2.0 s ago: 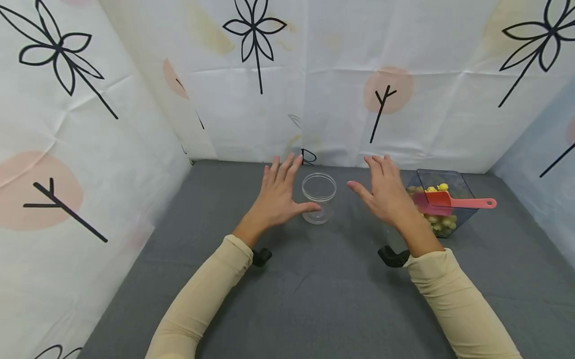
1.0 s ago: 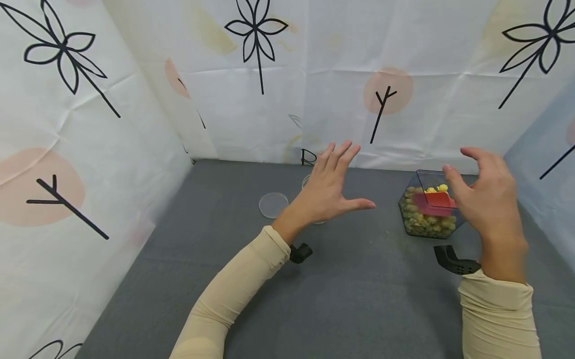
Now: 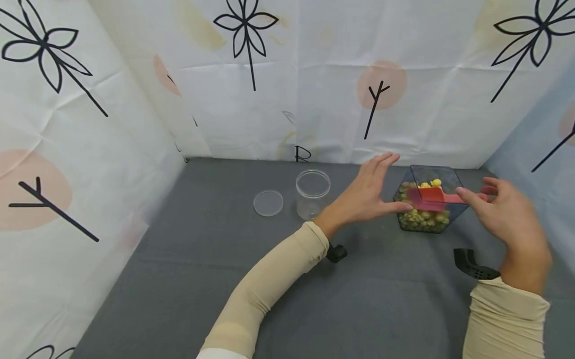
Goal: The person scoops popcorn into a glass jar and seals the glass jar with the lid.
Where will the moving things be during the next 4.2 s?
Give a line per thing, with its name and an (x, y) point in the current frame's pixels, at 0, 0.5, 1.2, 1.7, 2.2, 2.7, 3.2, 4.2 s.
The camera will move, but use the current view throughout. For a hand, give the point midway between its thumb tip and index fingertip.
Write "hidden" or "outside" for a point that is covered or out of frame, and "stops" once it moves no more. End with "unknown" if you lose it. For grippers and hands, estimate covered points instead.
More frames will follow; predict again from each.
pink plastic scoop: (441, 197) (444, 197) (445, 195) (462, 187) (464, 168) (460, 173) (453, 181) (453, 184)
left hand: (407, 181) (424, 183) (428, 183) stops
right hand: (480, 183) (481, 200) (472, 194) (482, 180) (469, 167) (456, 172) (450, 177) (468, 173)

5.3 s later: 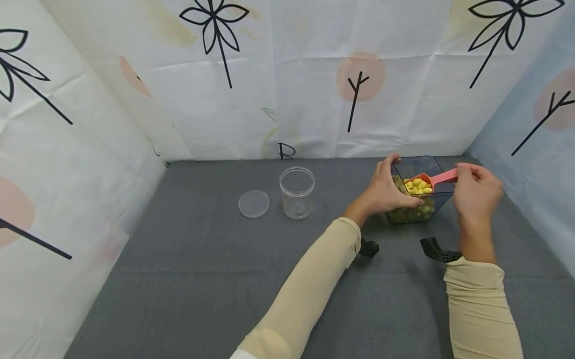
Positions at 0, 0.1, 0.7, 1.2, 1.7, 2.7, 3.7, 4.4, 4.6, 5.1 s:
pink plastic scoop: (431, 181) (431, 181) (435, 182) (433, 184) (433, 183) (445, 180) (452, 176) (453, 175) stops
scoopful of yellow popcorn: (418, 186) (418, 187) (419, 186) (417, 187) (417, 185) (429, 179) (436, 175) (440, 173) stops
right hand: (460, 164) (460, 164) (463, 168) (459, 169) (460, 172) (479, 172) (486, 169) (490, 167) stops

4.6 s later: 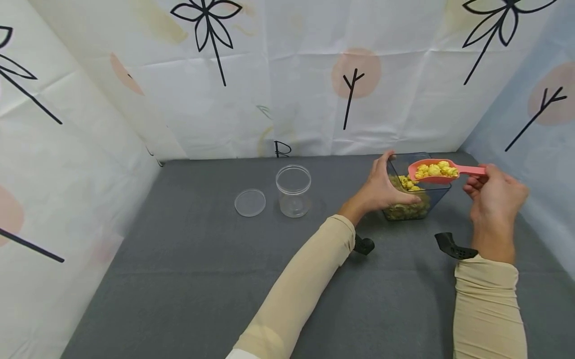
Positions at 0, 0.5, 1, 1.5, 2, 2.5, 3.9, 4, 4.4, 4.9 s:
pink plastic scoop: (448, 172) (448, 168) (436, 160) (411, 151) (375, 150) (346, 153) (324, 166) (325, 167) (323, 166) (320, 165)
scoopful of yellow popcorn: (436, 170) (434, 167) (422, 159) (397, 151) (360, 152) (330, 155) (309, 171) (310, 171) (308, 170) (294, 177)
left hand: (408, 171) (403, 172) (395, 162) (378, 155) (348, 150) (314, 157) (303, 175) stops
right hand: (486, 163) (486, 160) (472, 151) (446, 139) (409, 136) (375, 138) (350, 152) (351, 151) (348, 149) (342, 146)

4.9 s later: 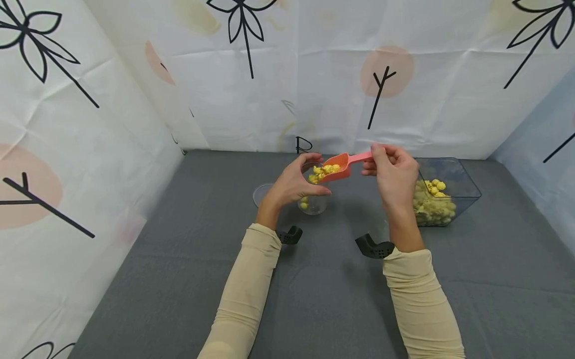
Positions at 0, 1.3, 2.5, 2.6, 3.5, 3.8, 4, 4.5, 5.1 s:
pink plastic scoop: (346, 164) (351, 160) (405, 150) (418, 146) (469, 162) (463, 171) (462, 173) (460, 172) (452, 174)
scoopful of yellow popcorn: (323, 174) (316, 202) stops
left hand: (324, 173) (326, 173) (353, 155) (361, 156) (409, 165) (422, 173) (428, 173) (436, 175) (439, 176)
right hand: (371, 145) (377, 146) (435, 137) (447, 137) (510, 136) (500, 144) (492, 146) (477, 151) (464, 157)

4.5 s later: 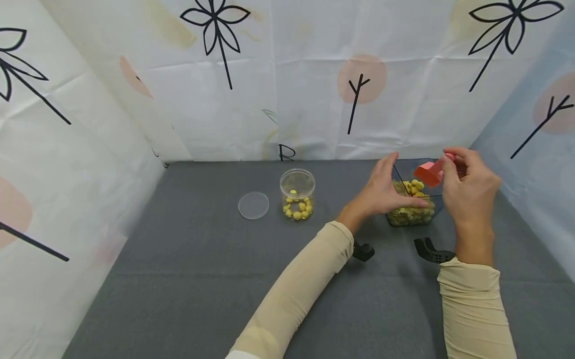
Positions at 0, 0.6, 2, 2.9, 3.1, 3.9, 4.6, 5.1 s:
pink plastic scoop: (433, 172) (426, 174) (418, 182) (426, 182) (427, 183) (429, 183) (434, 185) (436, 185)
right hand: (447, 151) (436, 157) (429, 165) (446, 161) (449, 163) (452, 165) (462, 169) (462, 171)

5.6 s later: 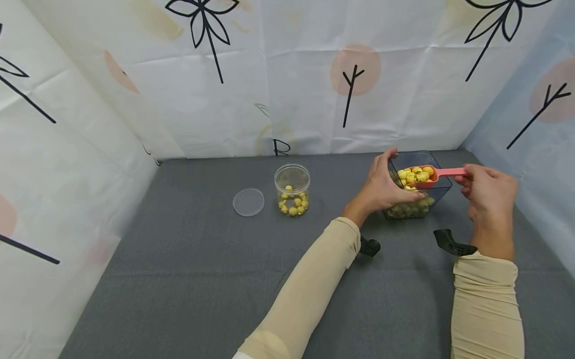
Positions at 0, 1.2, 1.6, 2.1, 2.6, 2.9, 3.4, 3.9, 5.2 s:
pink plastic scoop: (434, 176) (445, 166) (444, 167) (441, 166) (434, 159) (427, 153) (408, 150) (391, 146) (334, 154)
scoopful of yellow popcorn: (416, 176) (428, 164) (426, 164) (422, 163) (415, 155) (408, 150) (389, 146) (373, 143) (318, 155)
left hand: (411, 171) (412, 170) (411, 169) (410, 170) (404, 161) (396, 152) (382, 146) (361, 146) (302, 156)
right hand: (465, 163) (486, 159) (484, 159) (480, 158) (475, 152) (467, 146) (445, 140) (426, 136) (362, 142)

